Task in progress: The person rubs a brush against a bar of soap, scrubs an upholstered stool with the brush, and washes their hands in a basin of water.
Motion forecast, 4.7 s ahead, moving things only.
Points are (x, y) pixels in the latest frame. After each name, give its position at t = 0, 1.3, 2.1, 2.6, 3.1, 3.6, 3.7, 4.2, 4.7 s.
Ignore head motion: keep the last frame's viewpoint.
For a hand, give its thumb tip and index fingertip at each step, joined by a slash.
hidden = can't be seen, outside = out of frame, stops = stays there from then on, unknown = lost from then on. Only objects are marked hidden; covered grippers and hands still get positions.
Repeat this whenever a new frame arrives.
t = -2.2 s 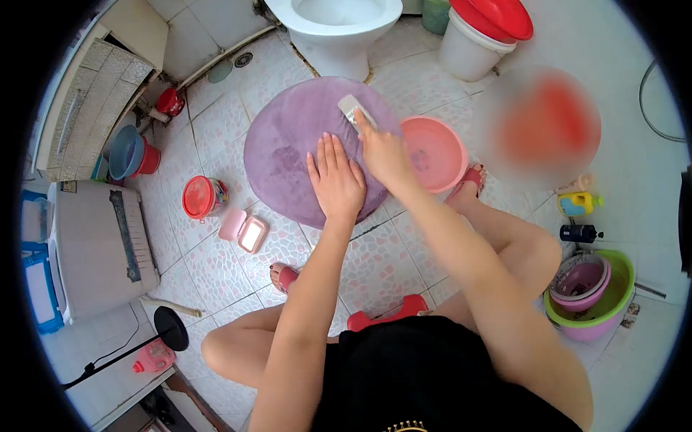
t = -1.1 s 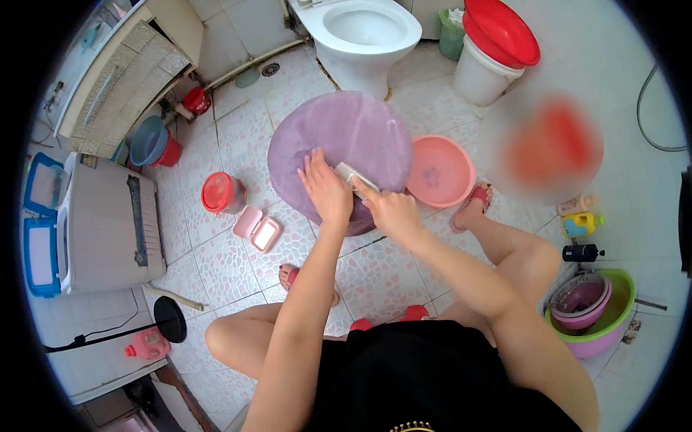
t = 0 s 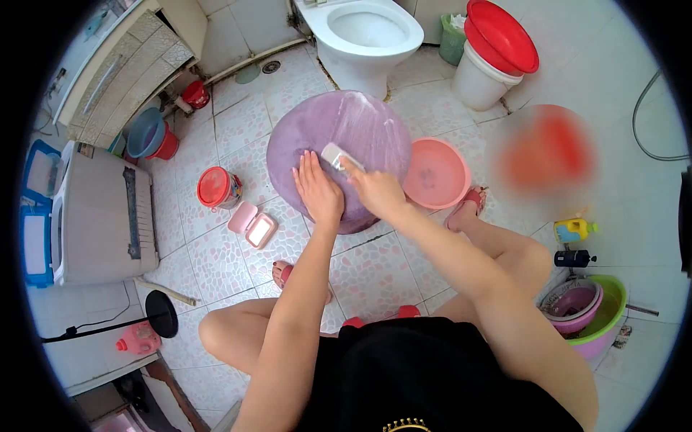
white long-handled scrub brush: (355, 171) (344, 124) (355, 181) (365, 109) (365, 162) (385, 179) (389, 157) (394, 119) (413, 141)
left hand: (326, 175)/(312, 153) (320, 184)/(310, 158) (318, 183)/(309, 161) (325, 182)/(313, 158) (319, 183)/(308, 161) (326, 182)/(315, 158) (326, 181)/(316, 158) (348, 166)/(330, 145) (406, 178)/(391, 139)
right hand: (352, 182)/(344, 160) (339, 131)/(336, 112) (355, 186)/(347, 163) (360, 108)/(361, 93) (364, 174)/(359, 150) (386, 186)/(378, 163) (390, 166)/(384, 145) (385, 117)/(388, 101) (409, 129)/(412, 118)

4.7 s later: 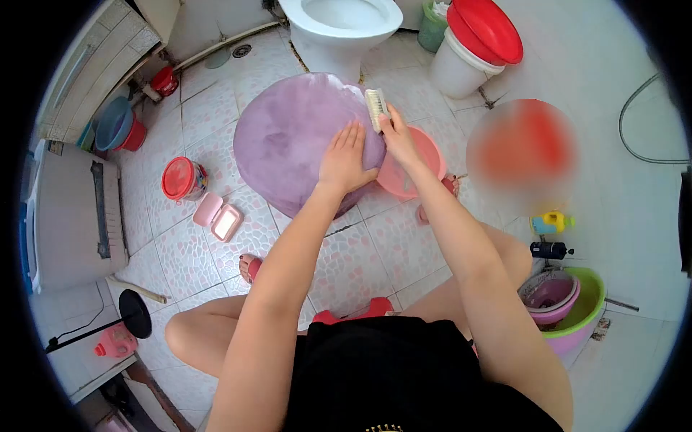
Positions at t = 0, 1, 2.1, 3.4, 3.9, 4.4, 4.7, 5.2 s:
white long-handled scrub brush: (385, 127) (372, 180) (372, 187) (376, 204) (363, 111) (372, 192) (366, 175) (325, 168)
round purple upholstered stool: (309, 145) (302, 163) stops
left hand: (376, 167)/(361, 125) (324, 220)/(326, 198) (343, 200)/(327, 171) (349, 199)/(329, 170) (347, 201)/(329, 169) (349, 201)/(331, 170) (329, 192)/(314, 161) (314, 168)/(297, 142)
right hand: (381, 115)/(384, 103) (361, 180)/(365, 157) (358, 188)/(366, 166) (364, 206)/(372, 183) (345, 102)/(356, 90) (361, 193)/(368, 170) (368, 146)/(349, 153) (332, 137)/(327, 134)

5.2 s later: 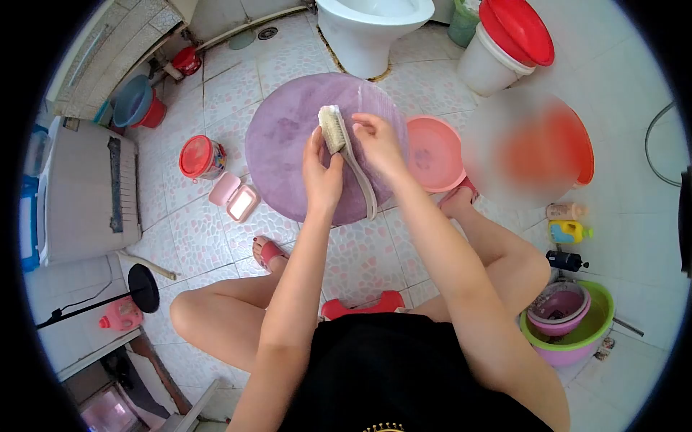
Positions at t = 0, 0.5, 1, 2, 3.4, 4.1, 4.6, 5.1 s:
pink plastic basin: (431, 154) (431, 154) (423, 157) (422, 199) stops
left hand: (336, 154)/(320, 126) (445, 161)/(444, 146) (410, 157)/(409, 158) (389, 202)/(385, 203) (310, 80)/(331, 79) (419, 135)/(424, 126) (395, 190)/(396, 188) (404, 192)/(413, 190)
right hand: (356, 124)/(352, 120) (457, 159)/(450, 154) (422, 164)/(415, 166) (408, 206)/(399, 204) (326, 78)/(314, 82) (442, 126)/(428, 121) (427, 195)/(419, 194) (428, 186)/(422, 186)

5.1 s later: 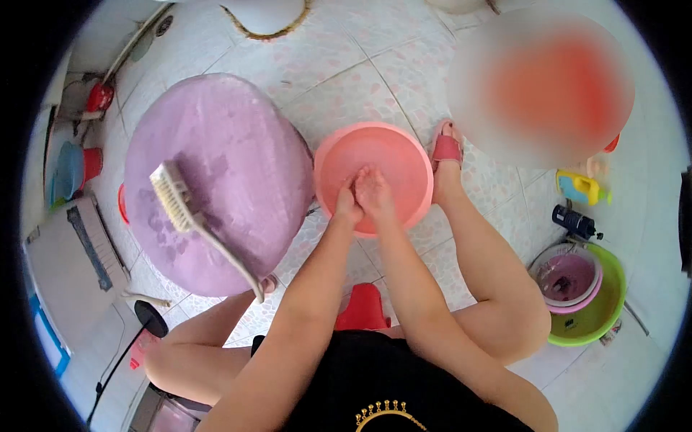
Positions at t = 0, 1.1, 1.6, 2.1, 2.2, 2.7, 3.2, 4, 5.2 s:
white long-handled scrub brush: (201, 228) (200, 229) (182, 257) (154, 190) (169, 241) (154, 144) (218, 264) (177, 236) (368, 189)
left hand: (350, 174)/(363, 168) (155, 235)/(143, 202) (165, 240)/(136, 226) unknown
right hand: (379, 165)/(369, 168) (199, 209)/(195, 176) (211, 262)/(184, 237) (166, 187)/(149, 163) (195, 246)/(169, 225) (168, 138)/(157, 113) (250, 272)/(213, 254) (202, 242)/(178, 220) (369, 198)/(376, 170)

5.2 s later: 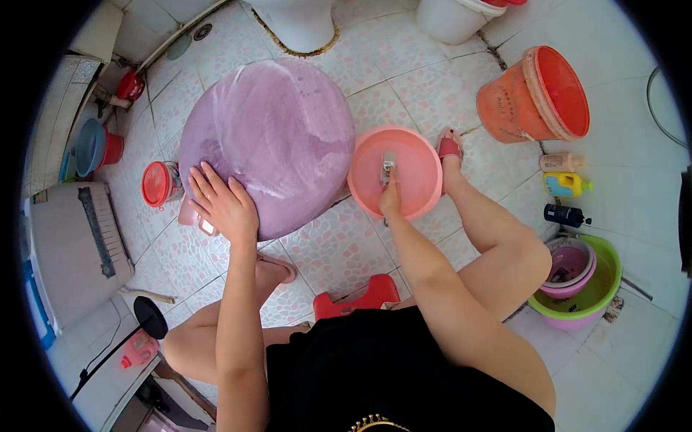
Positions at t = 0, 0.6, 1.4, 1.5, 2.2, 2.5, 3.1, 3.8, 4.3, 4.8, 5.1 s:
white long-handled scrub brush: (387, 183) (341, 200) (220, 166) (241, 193) (211, 121) (220, 146) (221, 186) (216, 178) (226, 200) (188, 148) (205, 187)
right hand: (388, 190)/(393, 167) (348, 205)/(344, 166) (237, 184)/(212, 159) (266, 216)/(234, 190) (217, 133)/(203, 110) (229, 162)/(215, 137) (249, 205)/(215, 182) (239, 197)/(209, 175) (255, 218)/(217, 197) (191, 156)/(173, 137) (222, 204)/(196, 182)

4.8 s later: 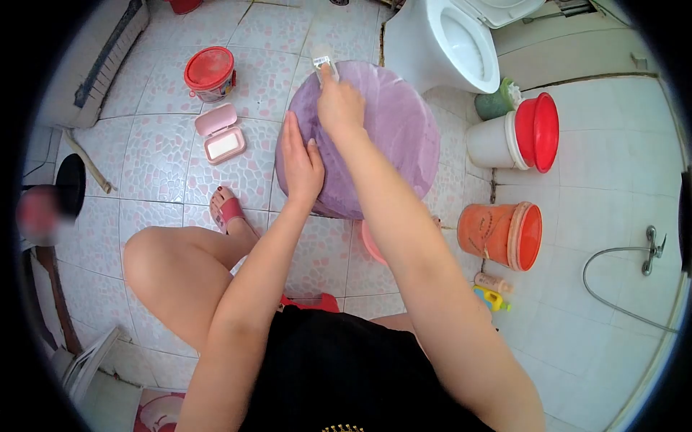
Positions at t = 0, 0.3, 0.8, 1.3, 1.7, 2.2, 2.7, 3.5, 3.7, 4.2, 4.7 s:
white long-handled scrub brush: (330, 84) (335, 129) (358, 172) (354, 83) (377, 151) (395, 192) (401, 100) (404, 207) (413, 186) (433, 119) (422, 197)
left hand: (310, 141)/(290, 113) (311, 141)/(290, 113) (311, 143)/(304, 110) (311, 136)/(304, 104) (310, 138)/(306, 105) (365, 126)/(355, 94) (363, 127)/(360, 95) (367, 133)/(380, 108) (366, 133)/(386, 113) (372, 135)/(390, 116) (375, 135)/(389, 115)
right hand: (327, 92)/(328, 63) (332, 154)/(333, 119) (364, 203)/(358, 162) (350, 88)/(351, 66) (376, 179)/(379, 144) (391, 214)/(401, 184) (398, 104)/(400, 84) (398, 228)/(408, 201) (411, 202)/(417, 177) (430, 121)/(433, 105) (413, 214)/(425, 192)

